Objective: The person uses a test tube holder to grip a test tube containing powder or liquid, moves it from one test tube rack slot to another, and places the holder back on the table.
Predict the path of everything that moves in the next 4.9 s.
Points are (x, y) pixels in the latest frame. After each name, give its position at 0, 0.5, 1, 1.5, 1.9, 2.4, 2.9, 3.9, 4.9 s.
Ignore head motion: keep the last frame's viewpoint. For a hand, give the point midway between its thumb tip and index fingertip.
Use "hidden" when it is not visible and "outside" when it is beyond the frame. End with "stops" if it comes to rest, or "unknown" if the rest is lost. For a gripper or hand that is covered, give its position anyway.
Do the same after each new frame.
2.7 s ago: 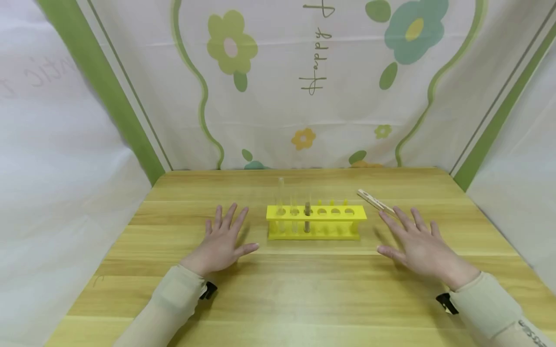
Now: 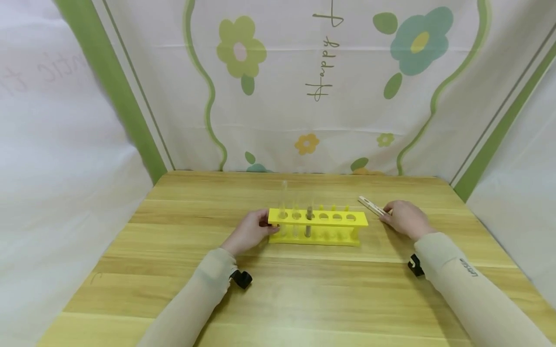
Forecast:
wooden test tube holder: (381, 212) (384, 204) (367, 183) (349, 188) (338, 187) (337, 190) (333, 194) (329, 204) (328, 212)
right hand: (384, 216) (389, 211) (368, 186) (353, 194) (342, 191) (341, 193) (337, 196) (333, 207) (331, 214)

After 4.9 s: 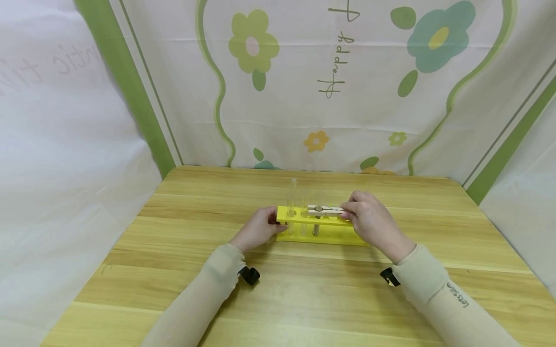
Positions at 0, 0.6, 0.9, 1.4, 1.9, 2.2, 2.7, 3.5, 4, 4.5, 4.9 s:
wooden test tube holder: (338, 211) (340, 205) (343, 200) (354, 189) (365, 179) (370, 178) (375, 176) (373, 181) (369, 185) (366, 189) (364, 191)
test tube with dark powder: (318, 213) (320, 209) (322, 204) (329, 191) (340, 183) (344, 181) (349, 180) (348, 184) (343, 188) (340, 192) (339, 194)
right hand: (341, 214) (344, 209) (347, 205) (358, 193) (373, 184) (376, 182) (382, 182) (380, 187) (376, 190) (372, 194) (369, 196)

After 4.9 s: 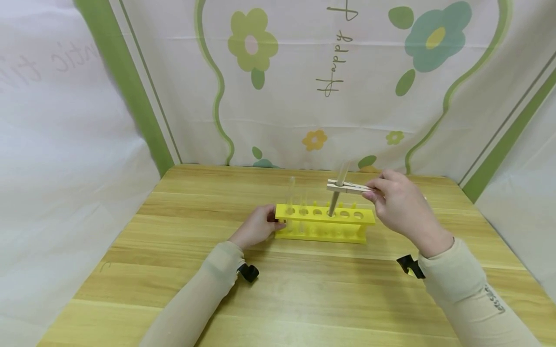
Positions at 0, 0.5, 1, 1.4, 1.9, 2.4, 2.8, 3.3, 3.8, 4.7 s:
wooden test tube holder: (361, 189) (360, 192) (358, 194) (357, 196) (357, 197) (355, 201) (355, 203) (352, 207) stops
test tube with dark powder: (337, 192) (336, 195) (335, 197) (335, 199) (335, 200) (333, 204) (332, 207) (330, 211) stops
right hand: (367, 194) (365, 197) (364, 199) (362, 201) (362, 203) (360, 206) (359, 207) (358, 211) stops

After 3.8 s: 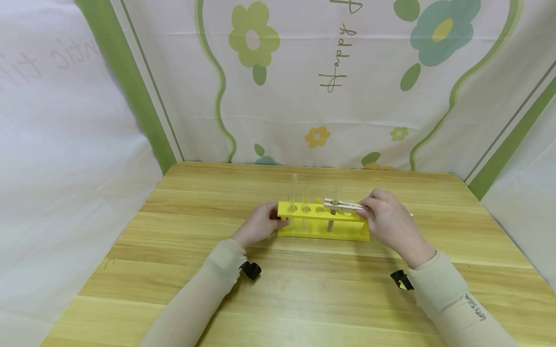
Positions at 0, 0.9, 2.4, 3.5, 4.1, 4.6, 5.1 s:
wooden test tube holder: (354, 206) (354, 207) (358, 199) (386, 167) (404, 167) (419, 172) (419, 187)
right hand: (360, 212) (360, 212) (364, 202) (391, 173) (408, 172) (422, 177) (420, 190)

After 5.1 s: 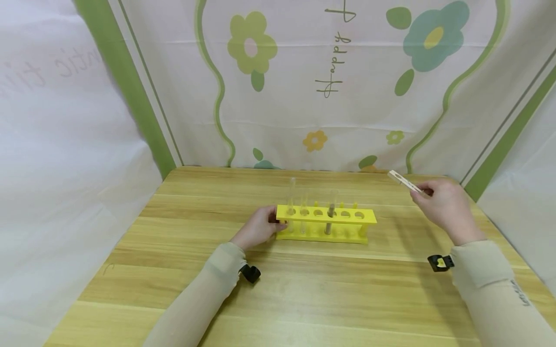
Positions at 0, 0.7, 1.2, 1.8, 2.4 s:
wooden test tube holder: (414, 189) (407, 211) (401, 214) stops
right hand: (415, 192) (408, 218) (403, 219) stops

